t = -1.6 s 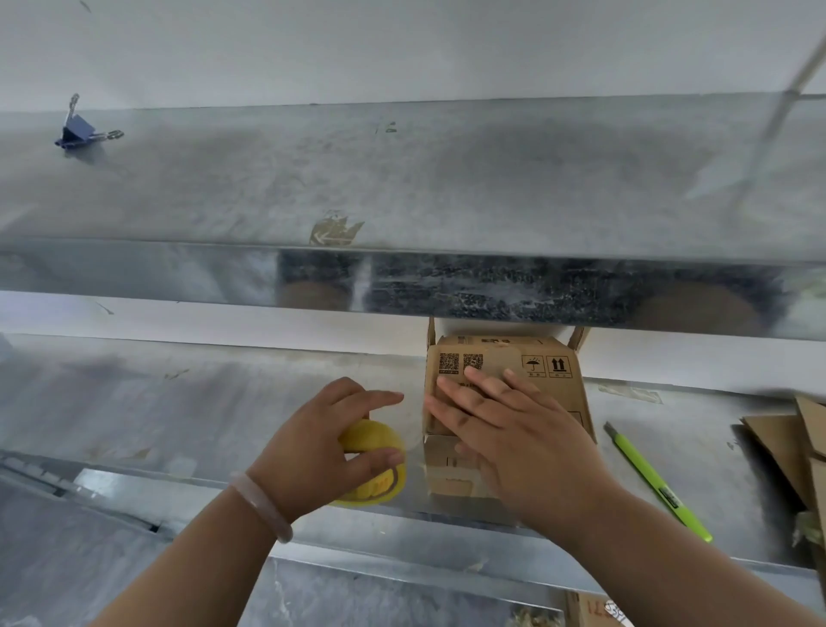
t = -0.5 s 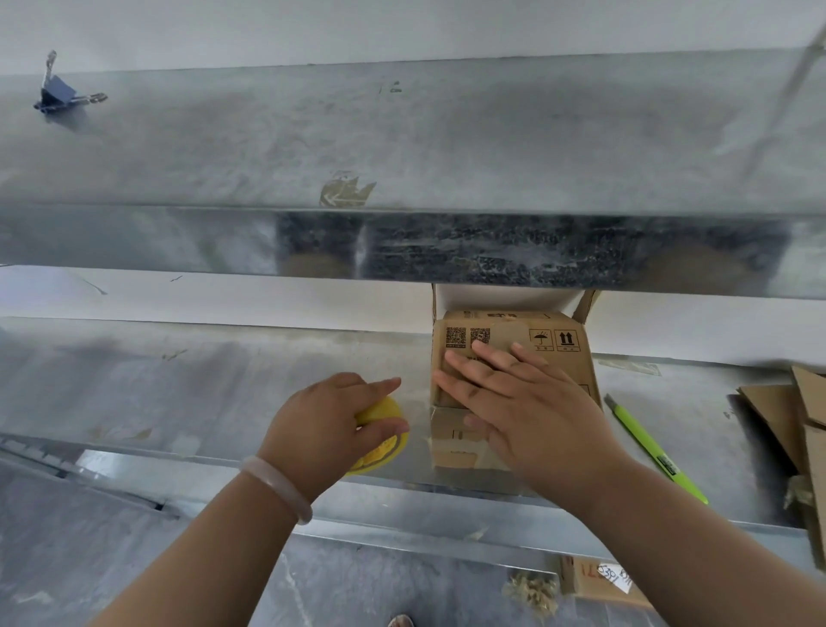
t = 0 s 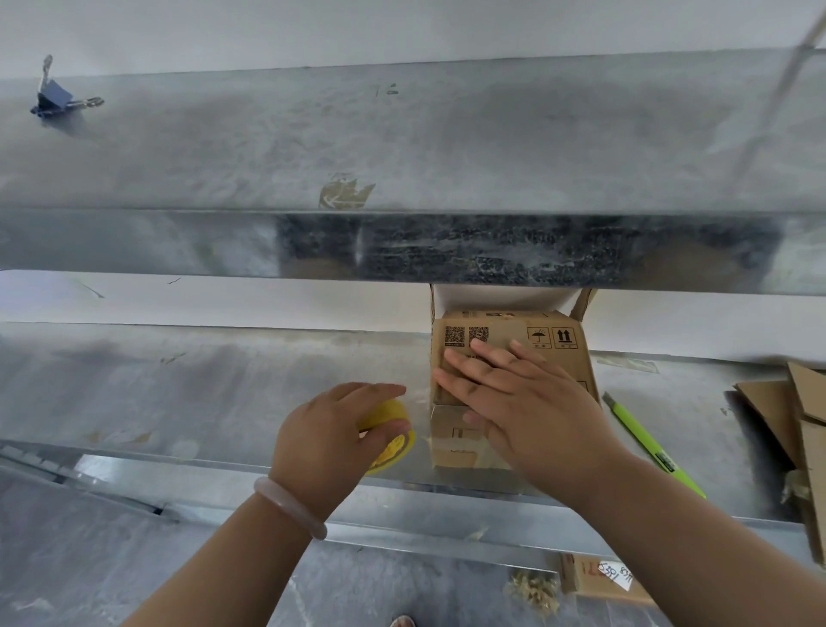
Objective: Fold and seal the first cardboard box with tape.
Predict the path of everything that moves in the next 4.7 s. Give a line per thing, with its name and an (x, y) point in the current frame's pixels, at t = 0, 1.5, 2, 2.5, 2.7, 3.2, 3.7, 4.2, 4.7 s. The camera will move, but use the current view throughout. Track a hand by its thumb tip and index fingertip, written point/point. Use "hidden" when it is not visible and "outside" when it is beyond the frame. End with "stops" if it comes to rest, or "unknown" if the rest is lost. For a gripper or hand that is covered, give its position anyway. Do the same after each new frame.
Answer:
yellow tape roll: (378, 436) (399, 422) (409, 429) (399, 433) (396, 435) (388, 434) (394, 429) (392, 422) (365, 422)
green utility knife: (654, 446) (654, 446) (654, 446) (641, 453) (645, 493) (392, 427) (397, 420) (412, 435) (467, 460)
left hand: (406, 419)/(406, 385) (423, 402)/(428, 407) (421, 401)/(426, 410) (419, 417)/(424, 410) (416, 413)/(422, 413) (410, 416)/(414, 412) (419, 410)/(414, 408) (415, 407)/(412, 406) (375, 395)/(373, 400)
right hand: (474, 405)/(447, 367) (431, 384)/(438, 389) (624, 416)/(638, 374) (660, 487)/(654, 483) (614, 515)/(608, 487) (423, 487)/(422, 420) (435, 497)/(432, 418) (445, 508)/(448, 426) (477, 548)/(478, 447)

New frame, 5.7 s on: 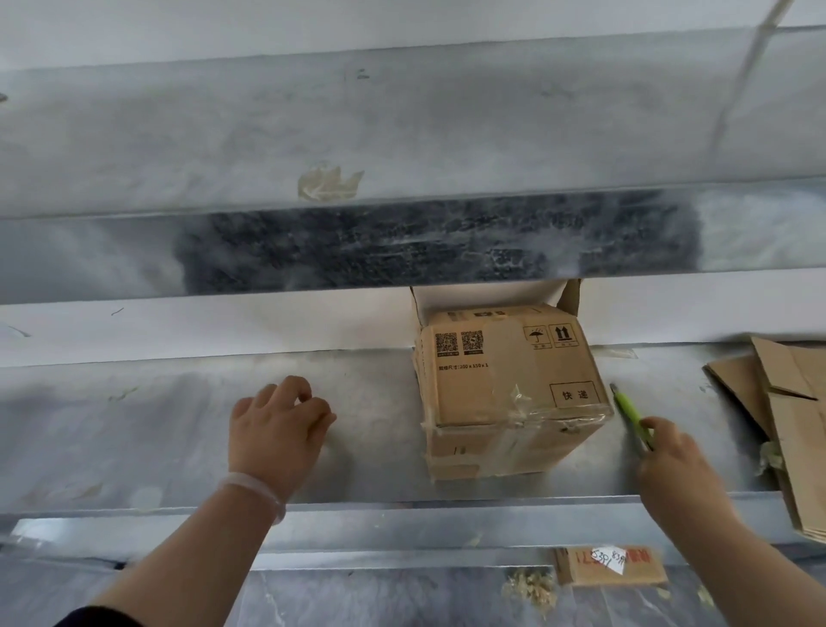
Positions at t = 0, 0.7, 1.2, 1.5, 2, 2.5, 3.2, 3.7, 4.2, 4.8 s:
brown SF Express cardboard box: (508, 390) (508, 390) (503, 382) (502, 385) (505, 383) (505, 385) (504, 385) (503, 386) (501, 385) (522, 414)
green utility knife: (635, 420) (648, 425) (660, 429) stops
left hand: (326, 415)/(319, 427) (361, 456)/(340, 418) (520, 399)/(447, 357) (475, 390)/(445, 352) (518, 408)/(457, 348) (446, 397)/(424, 356) (508, 387)/(430, 347) (465, 387)/(415, 345) (457, 379)/(429, 356) (374, 392)/(376, 386)
right hand: (649, 460)/(644, 428) (629, 400)/(626, 352) (524, 384)/(576, 333) (566, 378)/(577, 333) (526, 391)/(576, 332) (587, 394)/(593, 340) (533, 384)/(557, 337) (565, 372)/(565, 332) (578, 371)/(566, 332) (647, 478)/(622, 379)

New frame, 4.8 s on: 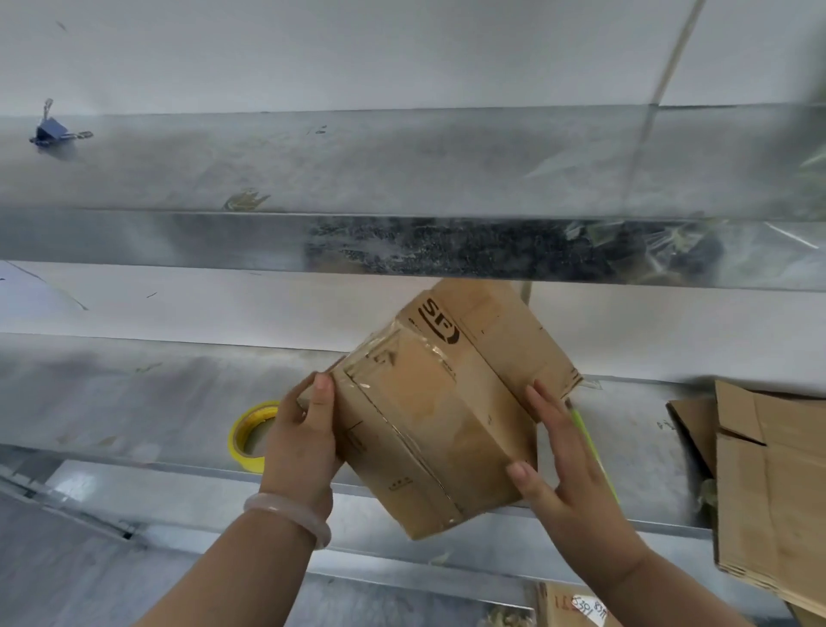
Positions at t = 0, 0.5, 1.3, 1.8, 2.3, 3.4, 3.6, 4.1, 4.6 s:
brown SF Express cardboard box: (445, 407) (445, 400) (418, 414) (418, 442) (423, 438) (423, 444) (426, 446) (429, 445) (423, 394)
left hand: (320, 370)/(329, 370) (324, 359)/(331, 359) (347, 421)/(341, 399) (382, 410)/(360, 371) (385, 406)/(365, 356) (373, 397)/(361, 367) (362, 414)/(352, 382) (371, 421)/(357, 397) (343, 440)/(326, 370)
right hand: (516, 460)/(525, 383) (522, 430)/(510, 368) (490, 373)/(490, 349) (471, 420)/(481, 373) (453, 412)/(483, 362) (461, 411)/(496, 368) (463, 413)/(480, 398) (476, 403)/(479, 402) (524, 424)/(525, 366)

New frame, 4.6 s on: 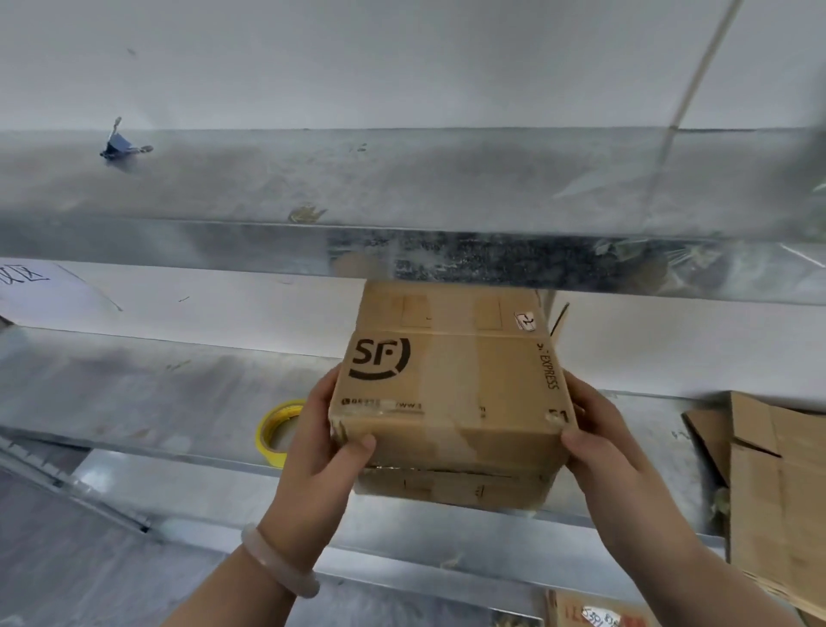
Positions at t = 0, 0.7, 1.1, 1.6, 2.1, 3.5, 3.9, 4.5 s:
brown SF Express cardboard box: (452, 394) (476, 431) (474, 431) (420, 419) (76, 440) outside outside outside
left hand: (378, 435)/(361, 370) (369, 451)/(389, 440) (442, 430)/(401, 370) (308, 399)/(309, 424) outside outside outside outside
right hand: (547, 425)/(547, 371) (569, 430)/(557, 432) (562, 421)/(558, 425) (531, 410)/(525, 382) (239, 403)/(225, 385) outside outside outside

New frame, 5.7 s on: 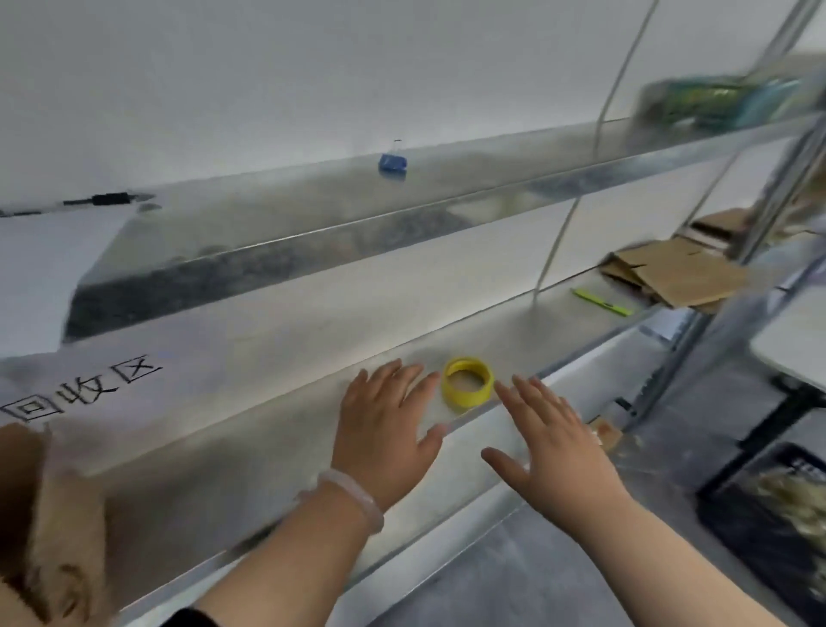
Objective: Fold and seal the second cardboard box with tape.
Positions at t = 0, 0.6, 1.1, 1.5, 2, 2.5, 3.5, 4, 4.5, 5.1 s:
small plain cardboard box: (681, 269) (681, 269) (681, 269) (681, 265) (692, 247) (700, 249) (641, 251) (580, 272) (567, 273) (573, 270)
left hand: (441, 429)/(433, 385) (711, 311)/(700, 282) (697, 275)/(681, 264) (694, 291)/(680, 275) (701, 268)/(683, 261) (662, 258)/(647, 250) (601, 248)/(590, 242) (546, 276)/(534, 261) (546, 259)/(513, 251) (554, 248)/(525, 243)
right hand: (489, 446)/(499, 372) (748, 331)/(774, 292) (742, 291)/(761, 280) (723, 292)/(719, 298) (727, 254)/(729, 254) (738, 242)/(743, 243) (680, 228)/(679, 226) (611, 260)/(609, 244) (597, 276)/(583, 252) (597, 267)/(590, 250)

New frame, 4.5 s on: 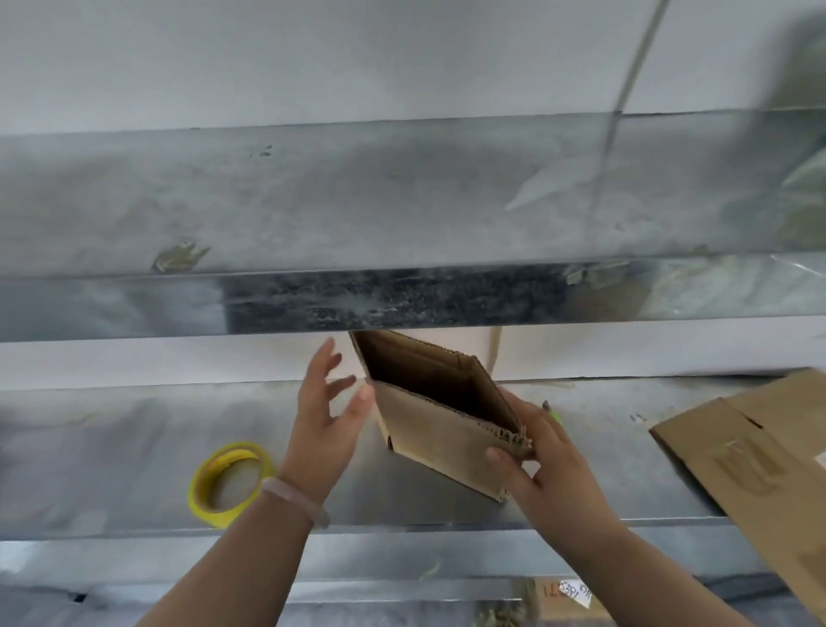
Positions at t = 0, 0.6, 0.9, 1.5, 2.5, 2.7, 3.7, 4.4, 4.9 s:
small plain cardboard box: (439, 414) (464, 410) (475, 408) (473, 413) (548, 415) (554, 417) (513, 432) (527, 442) (524, 438)
left hand: (376, 379)/(340, 340) (409, 362)/(383, 330) (408, 399)/(402, 343) (434, 409)/(433, 370) (513, 428)/(495, 361) (558, 421)/(507, 380) (490, 429)/(475, 386) (517, 452)/(483, 401) (510, 439)/(481, 401)
right hand: (488, 449)/(492, 388) (521, 426)/(523, 386) (538, 419)/(549, 364) (526, 429)/(542, 365) (605, 396)/(576, 337) (627, 416)/(581, 379) (562, 454)/(550, 386) (573, 457)/(556, 415) (571, 446)/(539, 392)

